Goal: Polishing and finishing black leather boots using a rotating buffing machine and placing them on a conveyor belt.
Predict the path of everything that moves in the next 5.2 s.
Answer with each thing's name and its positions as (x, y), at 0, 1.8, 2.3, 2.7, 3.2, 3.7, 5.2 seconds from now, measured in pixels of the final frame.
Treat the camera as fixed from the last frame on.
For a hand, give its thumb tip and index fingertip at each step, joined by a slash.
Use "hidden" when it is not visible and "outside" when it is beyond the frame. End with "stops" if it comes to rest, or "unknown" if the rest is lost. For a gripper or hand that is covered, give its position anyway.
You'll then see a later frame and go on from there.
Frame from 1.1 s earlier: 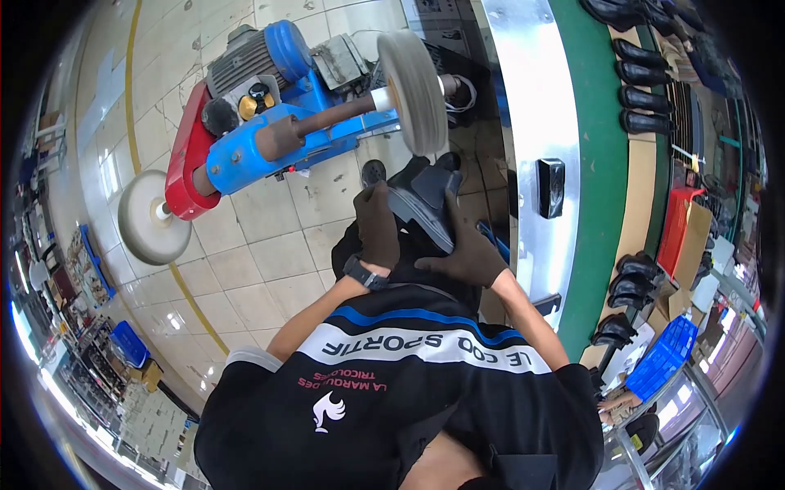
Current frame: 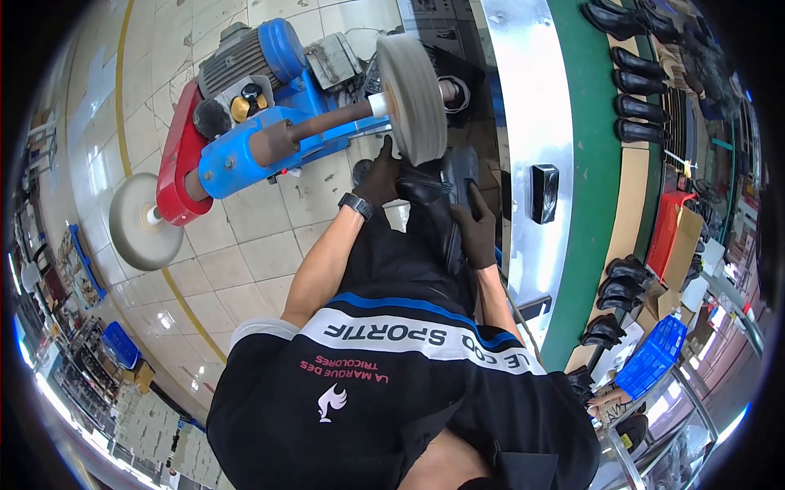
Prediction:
black leather ankle boot: (444, 196) (451, 177) (633, 221) (627, 254) stops
black polishing wax block: (545, 194) (545, 194) (545, 194) (545, 194) (531, 177) (435, 176) (488, 184)
left hand: (393, 140)/(424, 155) (387, 222)/(393, 200) (535, 127)/(539, 152) (468, 177)/(461, 179) (458, 196)/(461, 194) (418, 197)/(426, 185) (413, 211)/(427, 187)
right hand: (457, 207)/(470, 187) (453, 167)/(451, 149) (607, 253)/(602, 247) (601, 249)/(598, 249) (493, 182)/(513, 174) (417, 195)/(438, 150) (467, 202)/(492, 166)

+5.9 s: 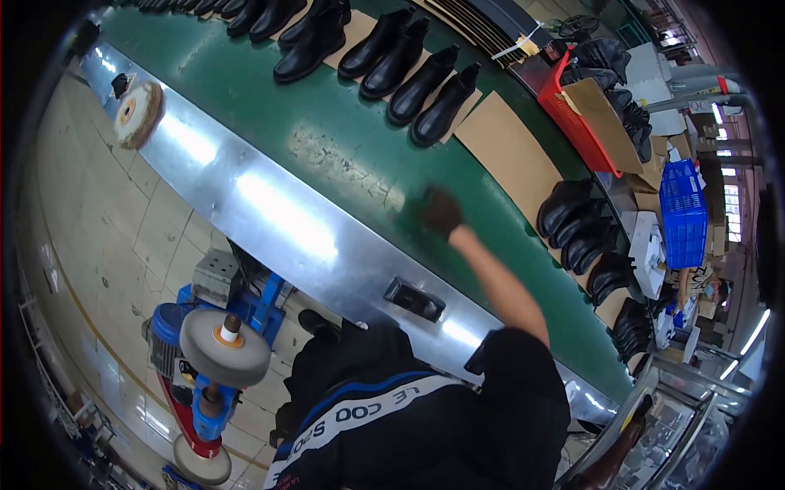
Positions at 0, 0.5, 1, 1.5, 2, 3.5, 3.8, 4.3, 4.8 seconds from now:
black leather ankle boot: (444, 108) (436, 111) (347, 322) (340, 357) (322, 328) (317, 332) (303, 349) (307, 356) (316, 357)
left hand: (228, 401)/(225, 386) (307, 318)/(301, 297) (244, 301)/(261, 272) (292, 350)/(291, 340) (256, 317)/(268, 304) (286, 341)/(275, 331) (251, 361)/(251, 360) (301, 346)/(300, 343) (280, 363)/(264, 356)
right hand: (409, 208)/(427, 193) (450, 106)/(459, 104) (395, 367)/(410, 325) (349, 379)/(344, 372) (319, 343)/(315, 345) (309, 337)/(308, 343) (318, 333)/(319, 334) (309, 372)/(296, 354) (306, 360)/(299, 369)

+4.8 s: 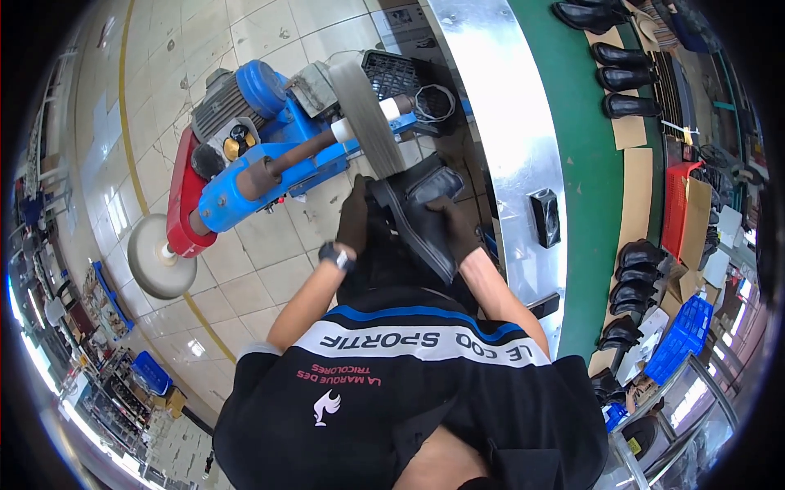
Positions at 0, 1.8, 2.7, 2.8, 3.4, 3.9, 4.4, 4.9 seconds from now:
black leather ankle boot: (420, 211) (424, 211) (401, 219) (398, 215) (382, 186) (378, 189) (397, 226) (392, 209)
left hand: (378, 193)/(367, 174) (386, 185)/(399, 170) (375, 200)/(384, 189) (373, 206)/(382, 187) (358, 188)/(369, 172) (352, 199)/(357, 186) (358, 224)/(366, 204) (356, 210)/(359, 197)
right hand: (433, 201)/(408, 208) (454, 224)/(429, 229) (438, 209)/(428, 201) (436, 196)/(417, 196) (415, 159)/(398, 165) (400, 165)/(389, 169) (433, 207)/(416, 201) (437, 286)/(450, 216)

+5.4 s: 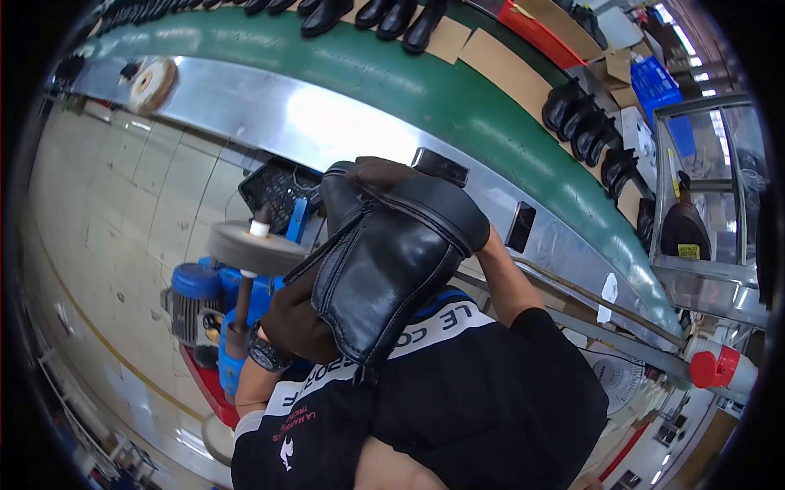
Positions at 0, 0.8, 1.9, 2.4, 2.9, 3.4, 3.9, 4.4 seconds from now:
black leather ankle boot: (386, 263) (500, 73) (547, 96) stops
black leather ankle boot: (424, 27) (424, 27) (422, 40) (406, 198) (361, 252) (338, 248) (355, 266) (328, 279)
left hand: (371, 323)/(383, 288) (517, 130)/(523, 97) (338, 173)/(333, 159) (347, 197)/(360, 193) (291, 270)/(306, 241) (276, 238)/(292, 220) (287, 265)/(319, 243) (300, 262)/(320, 237)
right hand: (423, 231)/(410, 183) (471, 87)/(495, 84) (410, 41)/(426, 35) (441, 161)/(370, 114) (394, 264)/(385, 259) (334, 247)/(324, 257) (389, 292)/(361, 258) (346, 278)/(314, 256)

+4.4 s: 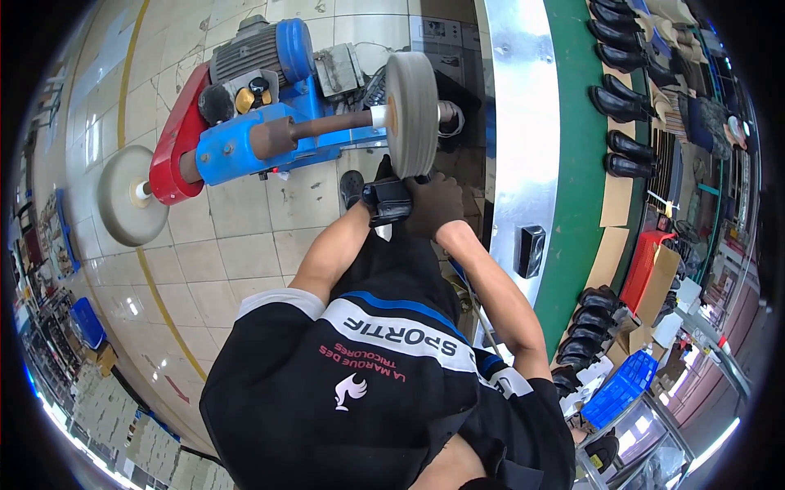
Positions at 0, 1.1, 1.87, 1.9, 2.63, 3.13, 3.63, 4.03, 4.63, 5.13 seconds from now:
black leather ankle boot: (390, 200) (400, 200) (445, 180) (446, 174) (413, 195) (405, 211) (416, 196) (405, 227) (430, 220) (427, 205)
left hand: (382, 158)/(416, 167) (358, 160)/(358, 156) (485, 206)/(487, 202) (482, 226)/(483, 221) (388, 135)/(404, 138) (371, 157)/(388, 166) (379, 182)/(382, 164) (393, 186)/(410, 179) (406, 182)/(401, 165) (414, 189)/(422, 162)
right hand: (410, 222)/(412, 177) (439, 193)/(421, 197) (404, 214)/(400, 201) (413, 213)/(406, 201) (415, 179)/(399, 178) (414, 202)/(396, 207) (412, 262)/(449, 195) (420, 252)/(433, 205) (461, 232)/(420, 222) (446, 208)/(453, 192)

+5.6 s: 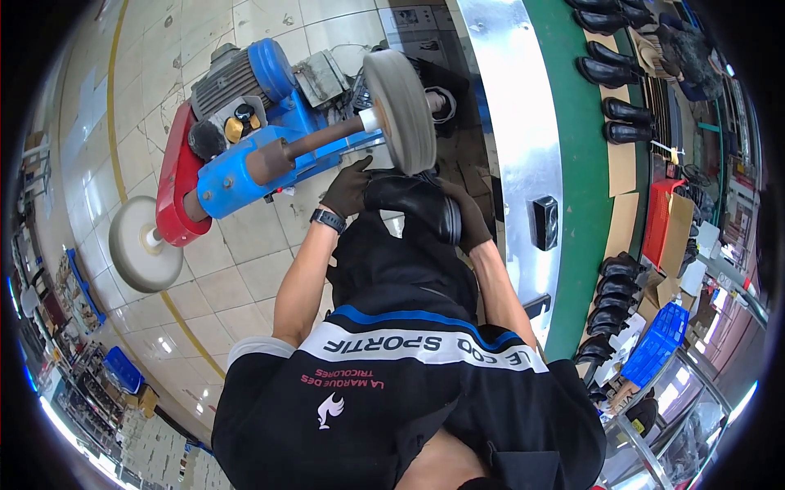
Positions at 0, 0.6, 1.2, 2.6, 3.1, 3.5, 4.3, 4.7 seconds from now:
black leather ankle boot: (415, 205) (378, 180) (504, 215) (624, 256) stops
black polishing wax block: (545, 223) (545, 223) (545, 223) (496, 203) (492, 190) (410, 174) (417, 170) (417, 169)
left hand: (382, 190)/(390, 181) (354, 180)/(358, 169) (476, 195)/(484, 194) (448, 194)/(449, 197) (296, 248)/(303, 245) (297, 249)/(304, 246) (312, 215)/(318, 213) (303, 241)/(307, 238)
right hand: (445, 186)/(428, 181) (412, 155)/(400, 166) (540, 228)/(540, 211) (501, 222)/(516, 207) (478, 207)/(510, 175) (403, 196)/(427, 146) stops

